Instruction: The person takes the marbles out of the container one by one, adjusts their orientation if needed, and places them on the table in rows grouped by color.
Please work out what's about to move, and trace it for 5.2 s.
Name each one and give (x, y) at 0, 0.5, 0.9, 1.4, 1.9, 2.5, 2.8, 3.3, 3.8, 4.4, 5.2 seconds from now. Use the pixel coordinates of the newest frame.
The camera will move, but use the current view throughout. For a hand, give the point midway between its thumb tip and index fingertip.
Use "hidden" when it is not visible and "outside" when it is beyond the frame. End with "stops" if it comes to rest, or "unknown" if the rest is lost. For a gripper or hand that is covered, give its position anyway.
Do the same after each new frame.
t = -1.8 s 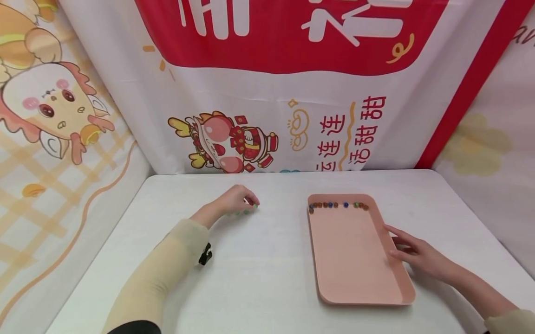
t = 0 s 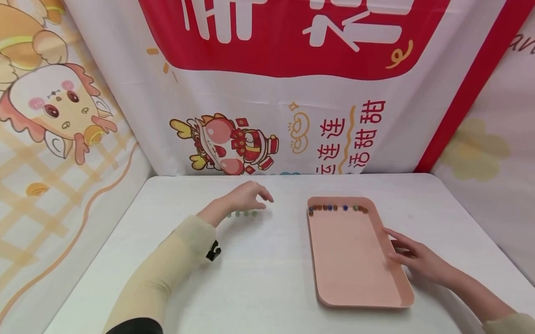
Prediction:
green marble: (355, 208) (355, 208) (355, 208) (355, 208) (355, 208) (354, 207) (352, 209) (353, 212) (352, 213) (343, 212) (311, 212)
left hand: (265, 204) (288, 198) (314, 201) (339, 204) (351, 210) (344, 212) (348, 212) (350, 215) (350, 212) (341, 212) (308, 212)

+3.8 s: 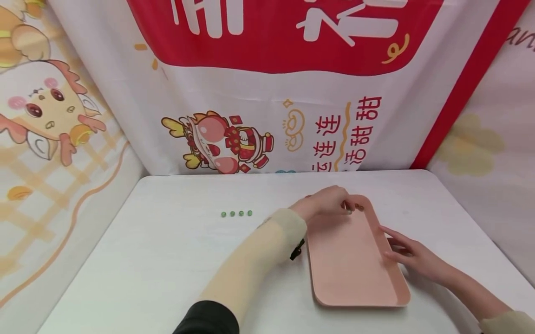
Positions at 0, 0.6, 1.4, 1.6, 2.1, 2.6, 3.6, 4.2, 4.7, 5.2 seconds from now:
green marble: (349, 212) (339, 211) (306, 211) (298, 211) (277, 205) (261, 207) (259, 212) stops
left hand: (346, 211) (337, 212) (304, 211) (295, 211) (276, 205) (259, 207) (256, 212) (256, 211) (268, 199) (297, 206)

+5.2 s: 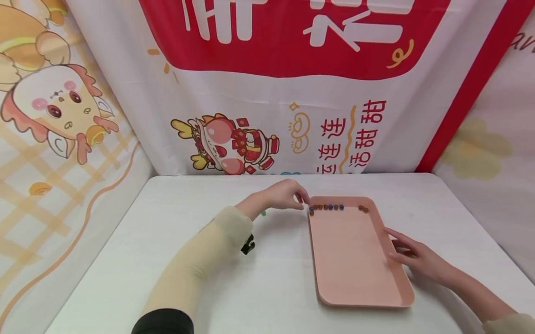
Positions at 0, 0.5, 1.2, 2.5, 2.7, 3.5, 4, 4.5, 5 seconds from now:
brown marble: (312, 213) hidden hidden (318, 207) (314, 209) (275, 213) (248, 216) (227, 219) (227, 223)
left hand: (302, 207) (314, 210) (315, 213) (314, 209) (309, 208) (272, 214) (246, 216) (225, 219) (223, 224)

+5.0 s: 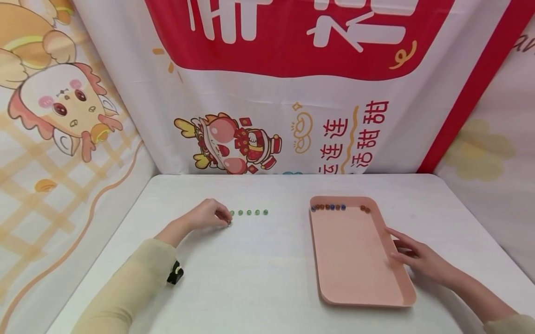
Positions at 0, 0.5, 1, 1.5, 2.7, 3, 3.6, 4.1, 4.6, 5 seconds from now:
left hand: (226, 222) (226, 224) (225, 223) (237, 210) (317, 206) (323, 208) stops

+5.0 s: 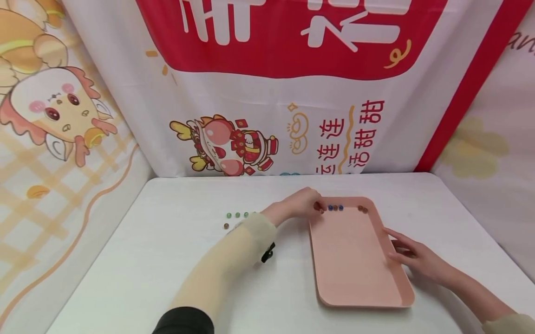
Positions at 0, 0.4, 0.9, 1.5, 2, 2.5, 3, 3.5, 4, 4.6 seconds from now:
brown marble: (322, 211) (316, 211) (302, 213) (274, 211) (244, 206) (232, 214) (236, 223) stops
left hand: (319, 212) (313, 212) (299, 214) (272, 212) (242, 208) (229, 215) (234, 223) (234, 226) (234, 226) (242, 207)

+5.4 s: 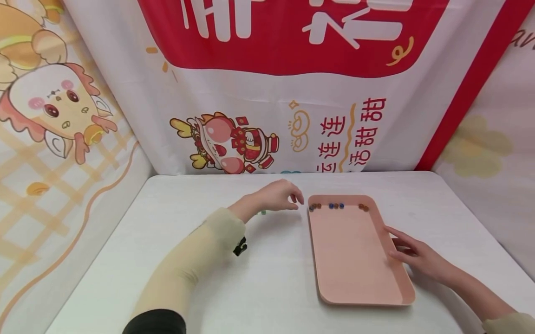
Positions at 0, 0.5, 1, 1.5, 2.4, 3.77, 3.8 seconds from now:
brown marble: (319, 206) (319, 206) (319, 205) (319, 205) (321, 209) (301, 211) (299, 212)
left hand: (296, 206) (313, 206) (315, 208) (317, 207) (316, 212) (298, 214) (297, 214)

